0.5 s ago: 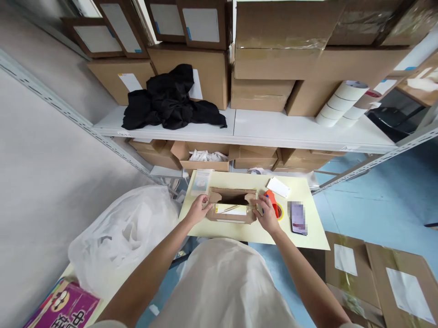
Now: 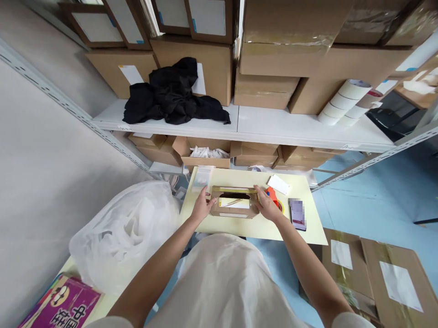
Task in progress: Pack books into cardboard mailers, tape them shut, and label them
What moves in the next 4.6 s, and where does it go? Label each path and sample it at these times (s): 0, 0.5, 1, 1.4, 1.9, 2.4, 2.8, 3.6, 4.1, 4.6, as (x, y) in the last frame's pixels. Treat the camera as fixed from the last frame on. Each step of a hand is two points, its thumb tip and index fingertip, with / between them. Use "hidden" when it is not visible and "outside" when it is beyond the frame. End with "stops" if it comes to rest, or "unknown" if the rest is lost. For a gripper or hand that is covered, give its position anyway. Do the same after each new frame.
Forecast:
orange and blue tape dispenser: (274, 199) (274, 199) (274, 199) (274, 199) (274, 199) (274, 199) (272, 198) (244, 196) stops
left hand: (214, 198)/(208, 186) (217, 192)/(219, 183) (220, 196)/(221, 186) (220, 202)/(221, 192) (213, 203)/(215, 195) (233, 214)/(234, 200) (235, 215)/(233, 199) (232, 215)/(233, 202) (231, 192)/(232, 196) (226, 193)/(230, 196)
right hand: (257, 202)/(253, 186) (252, 197)/(252, 186) (255, 205)/(254, 193) (257, 209)/(255, 197) (252, 208)/(250, 196) (252, 212)/(251, 200) (265, 206)/(269, 208) (249, 187)/(259, 197) stops

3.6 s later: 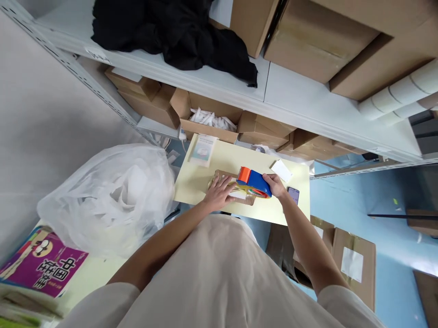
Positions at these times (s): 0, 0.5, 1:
left hand: (234, 198)/(237, 184) (239, 176)/(238, 179) (233, 175)/(237, 178)

